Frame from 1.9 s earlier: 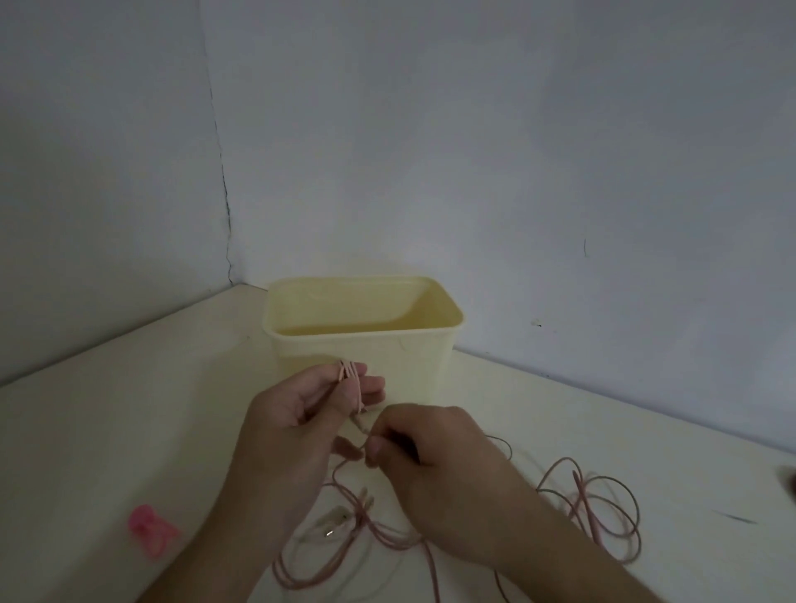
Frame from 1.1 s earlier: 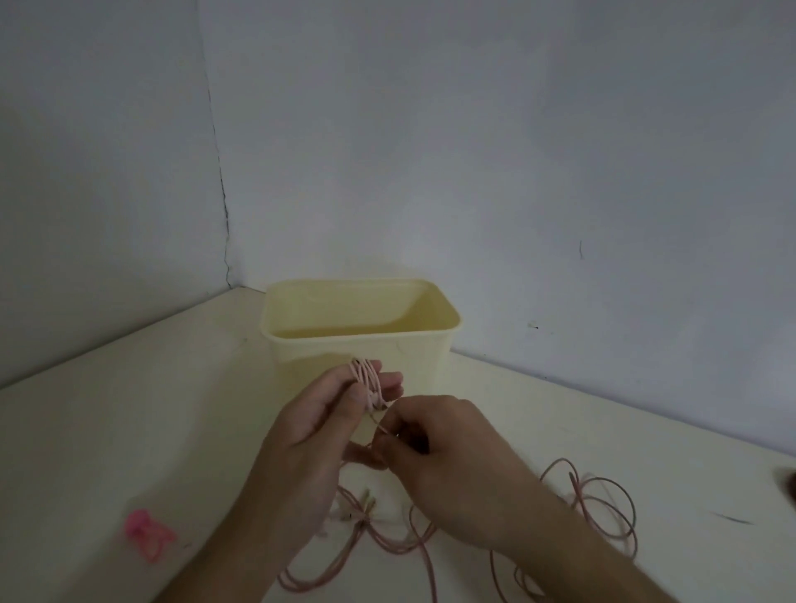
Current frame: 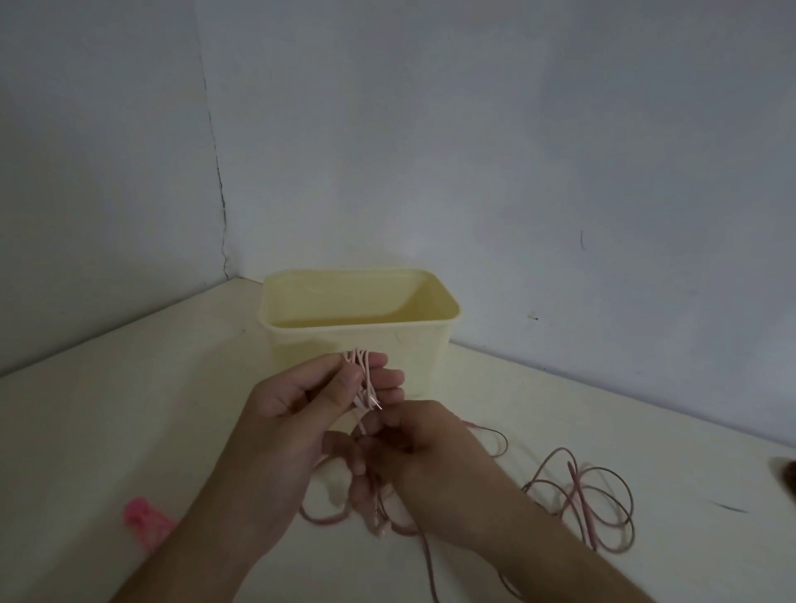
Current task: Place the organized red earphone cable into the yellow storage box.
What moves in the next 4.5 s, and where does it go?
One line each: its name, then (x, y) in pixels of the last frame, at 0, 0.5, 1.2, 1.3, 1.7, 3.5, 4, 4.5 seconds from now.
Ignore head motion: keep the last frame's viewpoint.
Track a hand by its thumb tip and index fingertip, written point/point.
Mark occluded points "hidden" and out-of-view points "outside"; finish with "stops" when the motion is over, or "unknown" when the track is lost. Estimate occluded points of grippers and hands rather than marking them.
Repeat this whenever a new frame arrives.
pale pink earphone cable: (362, 382) (393, 423) (368, 427) (365, 429) (376, 423) hidden hidden (354, 418)
bright pink cable tie: (146, 523) (146, 523) (146, 523) (146, 523) (146, 523) (146, 523) (230, 456) (325, 380)
bright pink cable tie: (152, 521) (152, 521) (152, 521) (152, 521) (152, 521) (152, 521) (237, 453) (332, 376)
left hand: (353, 376)/(386, 371) (389, 405)/(404, 440) (373, 412)/(369, 454) (374, 412)/(359, 456) (372, 398)/(365, 438) (357, 414)/(371, 413) unknown
right hand: (374, 448)/(366, 474) (403, 388)/(417, 416) (361, 437)/(383, 429) (355, 445)/(380, 433) (363, 425)/(383, 436) (315, 385)/(289, 382) (139, 495)/(139, 482) (328, 373)/(335, 363)

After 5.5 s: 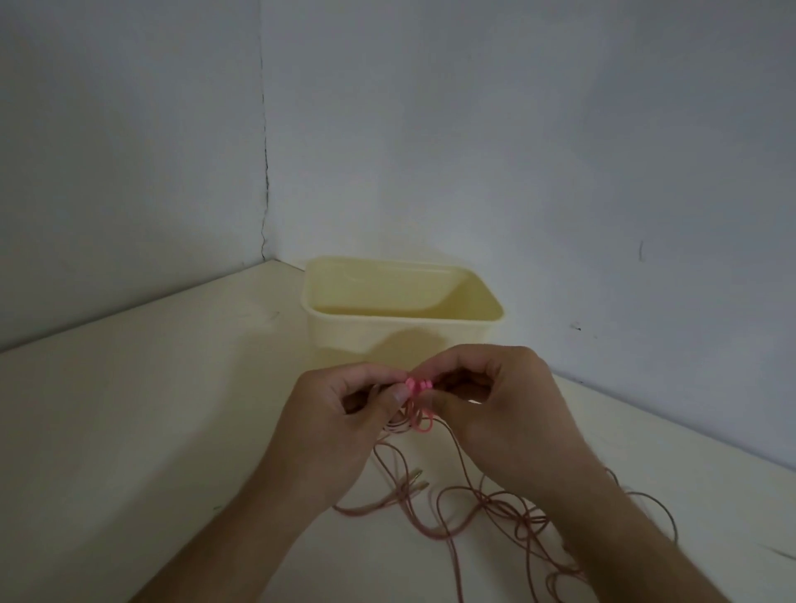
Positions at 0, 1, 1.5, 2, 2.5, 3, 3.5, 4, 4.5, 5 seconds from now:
pale pink earphone cable: (400, 418) (406, 412) (407, 414) (405, 411) (406, 410) (394, 400) (416, 403) (427, 412) (416, 405) (419, 402)
bright pink cable tie: (417, 398) (500, 364) (514, 387) (441, 395) (438, 392) (415, 410) (451, 403) (460, 408) (457, 415) (453, 422)
bright pink cable tie: (425, 395) (543, 372) (517, 432) stops
left hand: (402, 389)/(413, 380) (405, 392)/(415, 382) (406, 394)/(419, 381) (404, 393)/(419, 378) (404, 392)/(416, 379) (398, 385)/(411, 368) (411, 394)/(431, 385) (418, 403)/(438, 397) (403, 401)/(422, 383) (410, 423)/(430, 387)
right hand: (424, 395)/(413, 386) (493, 362)/(504, 379) (522, 385)/(485, 381) (455, 386)/(438, 375) (460, 415)/(434, 392) (416, 402)/(419, 418) (412, 401)/(442, 405) (413, 411)/(428, 419) (410, 404)/(432, 424) (428, 405)/(438, 427)

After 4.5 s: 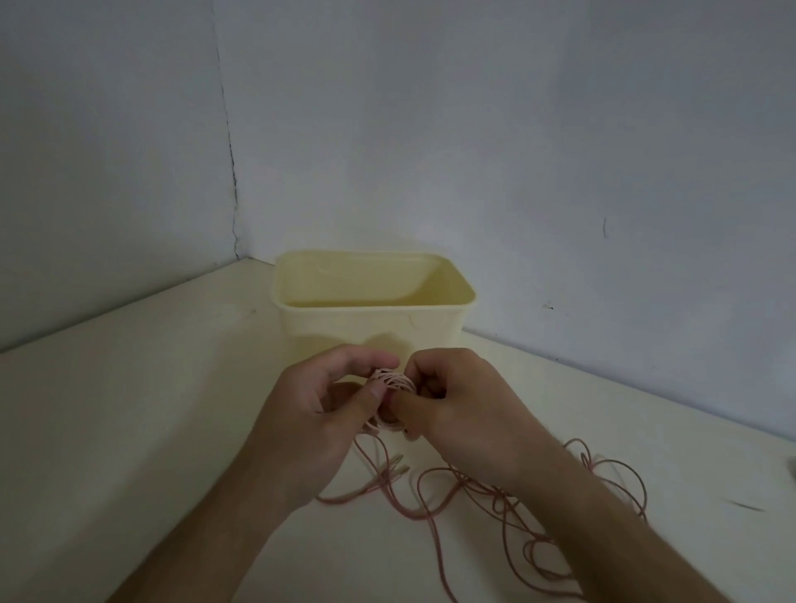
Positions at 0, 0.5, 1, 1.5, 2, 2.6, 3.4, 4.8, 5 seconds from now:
pale pink earphone cable: (389, 390) (392, 388) (392, 396) (398, 398) (402, 392) (383, 382) (383, 386) (366, 384) (370, 385)
bright pink cable tie: (429, 397) (426, 404) (423, 411) (418, 389) (419, 386) (409, 379) (403, 383) (385, 387) (391, 386)
left hand: (376, 387)/(394, 368) (385, 409)/(401, 372) (387, 411)/(391, 375) (394, 411)/(396, 375) (393, 405)/(402, 369) (392, 392)/(395, 368) (380, 387)/(387, 377) stops
right hand: (383, 390)/(407, 408) (401, 390)/(412, 411) (413, 394)/(402, 383) (441, 374)/(434, 349) (416, 375)/(412, 372) (390, 387)/(386, 392) (405, 378)/(397, 368) (377, 392)/(385, 392) (386, 389)/(394, 391)

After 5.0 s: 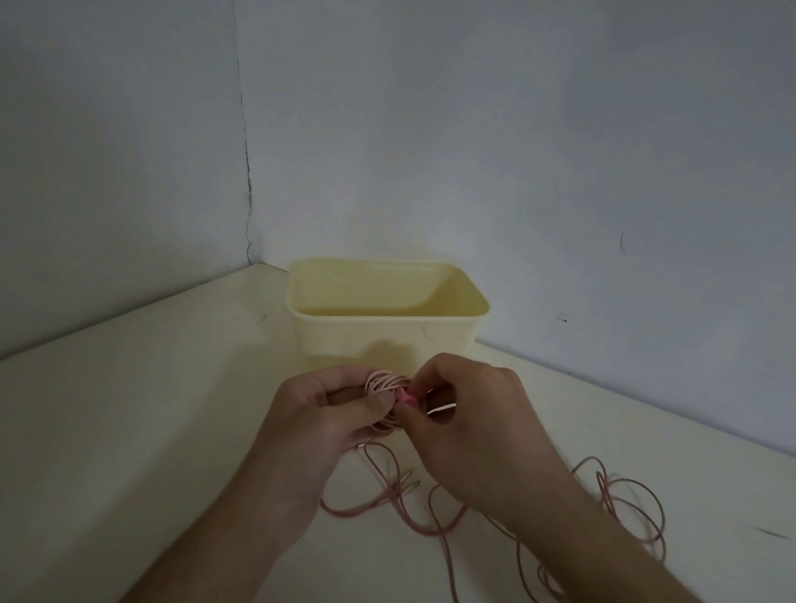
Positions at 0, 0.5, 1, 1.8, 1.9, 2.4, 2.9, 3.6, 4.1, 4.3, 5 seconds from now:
pale pink earphone cable: (384, 397) (394, 397) (390, 401) (368, 391) (365, 394) (368, 398) (372, 410) (365, 407) (387, 405) (387, 395) (397, 390)
bright pink cable tie: (405, 398) (420, 381) (416, 380) (402, 381) (395, 383) (390, 387) (391, 397) (383, 397) (413, 383) (412, 377) (416, 371)
left hand: (392, 403)/(400, 385) (406, 402)/(397, 382) (406, 406)/(396, 394) (388, 392)/(371, 380) (384, 394)/(370, 388) (384, 396)/(377, 390) (379, 413)/(380, 401) (377, 398)/(378, 393) (396, 393)/(398, 386) (395, 388)/(400, 376) (384, 388)/(400, 372)
right hand: (400, 401)/(409, 404) (438, 369)/(423, 392) (432, 370)/(419, 394) (424, 371)/(408, 391) (418, 370)/(402, 390) (406, 384)/(394, 382) (405, 397)/(380, 381) (393, 409)/(395, 409) (417, 394)/(408, 383) (429, 385)/(411, 376) (429, 381)/(412, 375)

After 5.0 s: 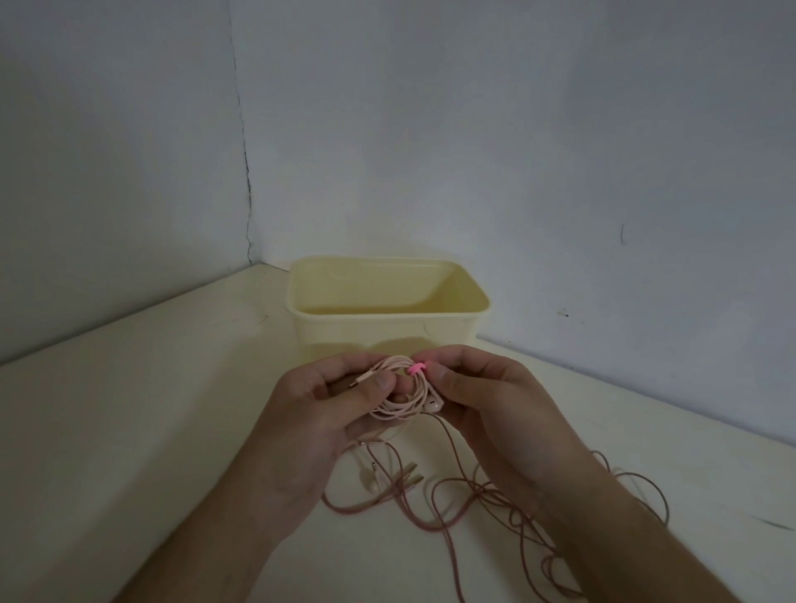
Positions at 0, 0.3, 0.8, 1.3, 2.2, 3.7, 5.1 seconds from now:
pale pink earphone cable: (398, 387) (396, 390) (387, 416) (381, 411) (403, 414) (392, 403) (378, 369)
bright pink cable tie: (417, 368) (418, 373) (418, 381) (387, 386) (415, 394) (488, 360) hidden
left hand: (385, 385)/(400, 368) (386, 381)/(397, 371) (403, 389)/(410, 396) (375, 378)/(392, 373) (401, 397)/(410, 388) (383, 385)/(398, 384) (369, 364)/(373, 346)
right hand: (430, 378)/(412, 372) (429, 376)/(421, 373) (425, 384)/(425, 386) (396, 406)/(382, 399) (432, 387)/(422, 389) (496, 349)/(481, 351) (387, 425)/(379, 424)

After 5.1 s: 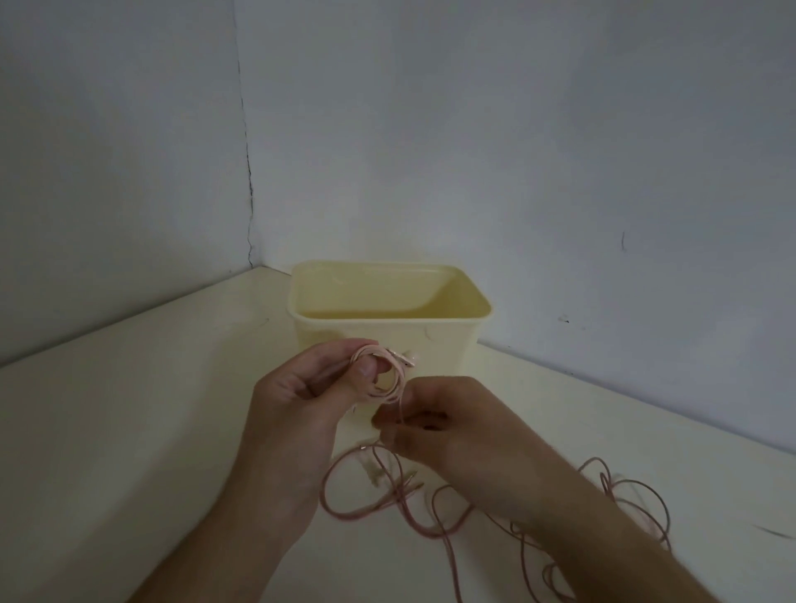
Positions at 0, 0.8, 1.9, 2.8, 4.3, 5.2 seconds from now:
pale pink earphone cable: (379, 374) (418, 439) (423, 373) (382, 380) (405, 419) (390, 383)
left hand: (371, 369)/(375, 351) (416, 425)/(433, 400) (388, 352)/(402, 406) (374, 366)/(400, 378) (404, 400)/(416, 408) (383, 369)/(397, 367)
right hand: (388, 431)/(380, 430) (430, 429)/(431, 432) (438, 364)/(438, 387) (399, 408)/(387, 409) (412, 402)/(437, 429) (408, 390)/(404, 417)

